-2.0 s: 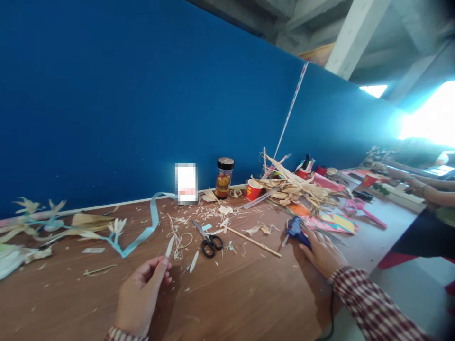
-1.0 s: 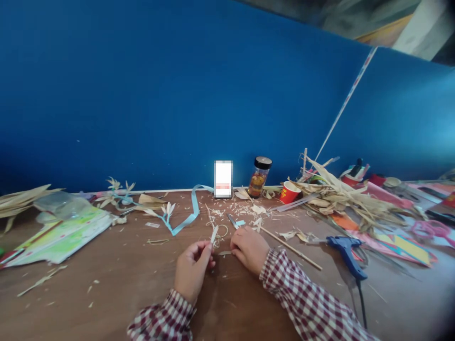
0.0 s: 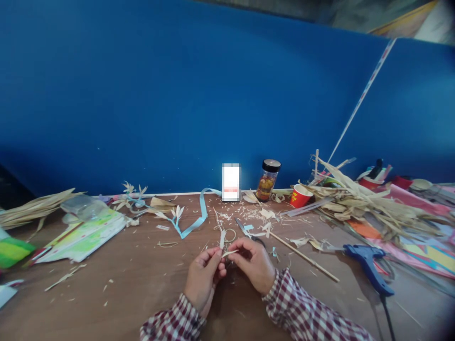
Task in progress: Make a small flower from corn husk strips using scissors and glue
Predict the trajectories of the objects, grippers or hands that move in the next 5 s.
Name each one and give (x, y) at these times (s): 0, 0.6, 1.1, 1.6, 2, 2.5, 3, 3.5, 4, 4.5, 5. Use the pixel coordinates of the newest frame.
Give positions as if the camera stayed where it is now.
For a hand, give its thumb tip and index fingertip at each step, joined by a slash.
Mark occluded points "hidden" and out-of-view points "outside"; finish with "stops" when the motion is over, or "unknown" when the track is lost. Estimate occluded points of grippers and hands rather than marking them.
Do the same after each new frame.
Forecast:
pointed corn husk petal: (223, 239) (228, 246) (229, 247) (229, 247) (229, 246) (228, 248) (227, 247) stops
left hand: (224, 251)/(223, 251) (229, 254)/(228, 255) (230, 256)/(229, 256) (231, 257)/(230, 256) (230, 257)/(230, 257) (231, 257)/(229, 260) (229, 256)/(228, 259) stops

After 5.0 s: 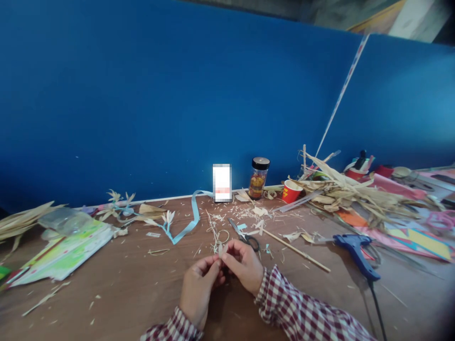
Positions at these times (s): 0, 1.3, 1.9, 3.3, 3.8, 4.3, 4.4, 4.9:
pointed corn husk petal: (217, 249) (203, 243) (196, 238) (215, 248) stops
pointed corn husk petal: (221, 249) (207, 242) (200, 236) (219, 248) stops
left hand: (223, 260)/(223, 258) (208, 252)/(207, 251) (203, 248)/(200, 245) (221, 258)/(214, 253) (219, 259)/(214, 255) stops
right hand: (221, 254)/(223, 257) (238, 236)/(234, 239) (317, 235)/(313, 235) (292, 212)/(291, 210) (286, 203)/(285, 200) (292, 200)/(289, 197) (291, 206)/(289, 204) (303, 217)/(301, 213)

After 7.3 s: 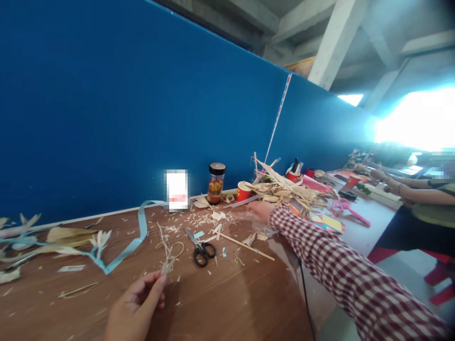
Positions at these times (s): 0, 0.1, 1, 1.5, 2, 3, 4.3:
pointed corn husk petal: (165, 269) (166, 268) (153, 265) stops
pointed corn husk petal: (170, 267) (171, 266) (159, 262) stops
thin corn husk strip: hidden hidden (164, 269) (162, 276) (160, 279) stops
left hand: (168, 279)/(165, 274) (168, 280)/(165, 273) (160, 274)/(157, 272) stops
right hand: (251, 212)/(251, 212) (253, 204)/(252, 204) (165, 268)/(168, 267) (165, 277)/(164, 280) (163, 281)/(163, 285) (162, 284)/(162, 287) (160, 285)/(161, 290)

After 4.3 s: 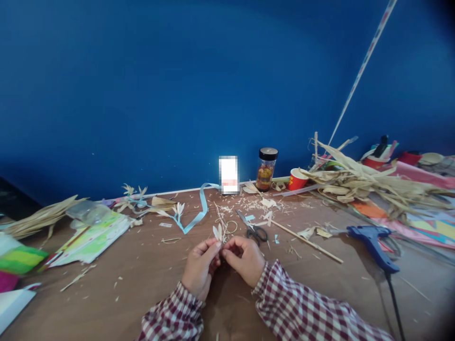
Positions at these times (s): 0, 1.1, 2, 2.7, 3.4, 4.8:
pointed corn husk petal: (216, 233) (199, 224) (194, 224) (222, 235) (224, 243) (223, 236)
pointed corn husk petal: (220, 231) (202, 223) (198, 222) (225, 233) hidden (226, 234)
thin corn husk strip: (222, 248) (209, 242) (232, 231) (226, 241) hidden (228, 243)
left hand: (221, 242)/(220, 242) (205, 234)/(206, 231) (202, 233)/(201, 229) (223, 244)/(224, 244) (229, 248)/(230, 249) (225, 244)/(225, 246)
right hand: (223, 251)/(223, 255) (249, 232)/(248, 227) (241, 231)/(237, 228) (229, 240)/(227, 238) (227, 243)/(229, 247) (230, 237)/(228, 240)

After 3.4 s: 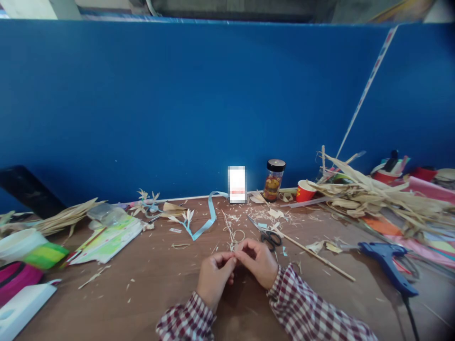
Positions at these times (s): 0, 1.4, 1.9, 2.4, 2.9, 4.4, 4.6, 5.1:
pointed corn husk petal: (232, 251) (232, 244) (234, 247) (234, 247) (230, 243) (230, 242) (235, 246) (233, 245)
right hand: (236, 252)/(238, 256) (239, 246)/(237, 249) (238, 248)/(238, 257) (238, 248)/(238, 256) (241, 246)/(238, 251) (245, 251)/(240, 245) (243, 251)/(242, 243) (242, 247)/(239, 248)

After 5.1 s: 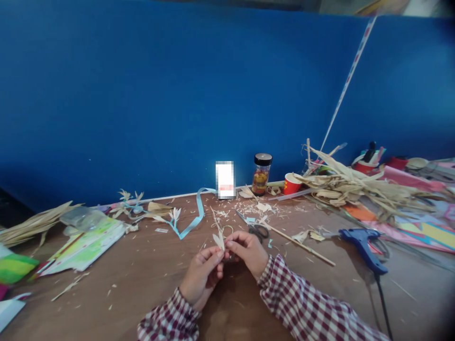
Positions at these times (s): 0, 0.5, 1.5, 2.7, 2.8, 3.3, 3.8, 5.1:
pointed corn husk petal: (218, 242) (216, 241) (208, 239) (203, 244) stops
pointed corn husk petal: (221, 240) (219, 239) (209, 238) (205, 245) stops
thin corn husk strip: (225, 245) (232, 244) (231, 247) (225, 249) (227, 249) (219, 263) (221, 261) (224, 251)
left hand: (224, 252)/(225, 251) (222, 251)/(220, 250) (206, 248)/(206, 246) (219, 250)/(223, 247) (225, 254)/(226, 248) (217, 248)/(217, 251) (224, 251)/(225, 250) (231, 263)/(230, 254)
right hand: (227, 243)/(226, 244) (238, 230)/(238, 233) (232, 238)/(232, 241) (232, 238)/(231, 239) (232, 238)/(231, 239) (224, 254)/(225, 256) (225, 250)/(227, 255) (227, 245)/(229, 247)

